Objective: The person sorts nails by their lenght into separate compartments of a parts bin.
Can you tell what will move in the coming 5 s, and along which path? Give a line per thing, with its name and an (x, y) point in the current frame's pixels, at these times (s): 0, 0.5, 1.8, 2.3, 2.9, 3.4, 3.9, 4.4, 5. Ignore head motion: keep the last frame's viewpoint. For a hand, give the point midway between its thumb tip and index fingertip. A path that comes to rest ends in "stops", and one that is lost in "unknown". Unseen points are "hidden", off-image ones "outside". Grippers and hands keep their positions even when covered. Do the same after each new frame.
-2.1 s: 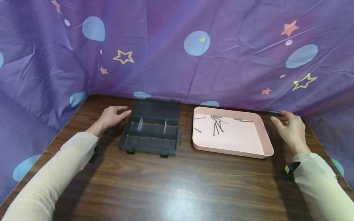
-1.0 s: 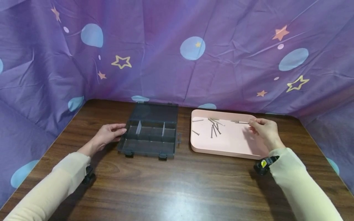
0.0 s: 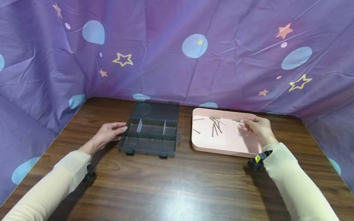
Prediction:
right hand: (247, 120) (248, 121) (245, 120) (245, 121) (243, 123) (242, 123) stops

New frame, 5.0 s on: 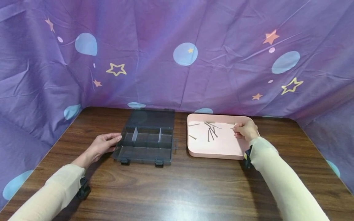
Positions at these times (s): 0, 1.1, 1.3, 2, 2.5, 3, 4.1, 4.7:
small thin nail: (232, 128) (231, 129) (231, 129) (231, 129) (230, 128) (228, 128) (200, 122) (183, 125)
right hand: (238, 129) (238, 130) (239, 130) (239, 130) (238, 129) (235, 127) (206, 123) (189, 126)

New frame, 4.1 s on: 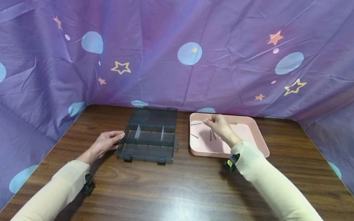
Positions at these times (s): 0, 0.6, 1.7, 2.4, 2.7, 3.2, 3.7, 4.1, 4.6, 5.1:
small thin nail: (203, 122) (186, 124) (163, 134) (155, 141) (154, 145) (153, 148) hidden hidden hidden hidden
right hand: (209, 122) (192, 125) (169, 135) (161, 142) (161, 145) (160, 147) (161, 146) (167, 139) (195, 128) (224, 122)

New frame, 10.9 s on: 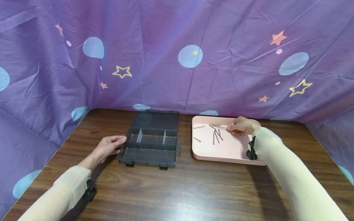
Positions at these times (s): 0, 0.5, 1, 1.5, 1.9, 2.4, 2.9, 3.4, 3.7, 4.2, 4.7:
long silver nail: (221, 128) (222, 129) (222, 129) (221, 129) (220, 129) (220, 129) (220, 128) (221, 128) (221, 122) (210, 120) (188, 126)
right hand: (230, 130) (232, 129) (232, 129) (231, 130) (230, 131) (230, 131) (230, 131) (233, 129) (229, 126) (215, 125) (198, 131)

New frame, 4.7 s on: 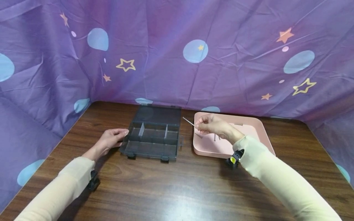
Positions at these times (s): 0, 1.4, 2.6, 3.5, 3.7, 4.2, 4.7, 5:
long silver nail: (190, 122) (158, 145) (168, 149) stops
right hand: (201, 127) (172, 147) (185, 136) (229, 130) (230, 131) (228, 134) stops

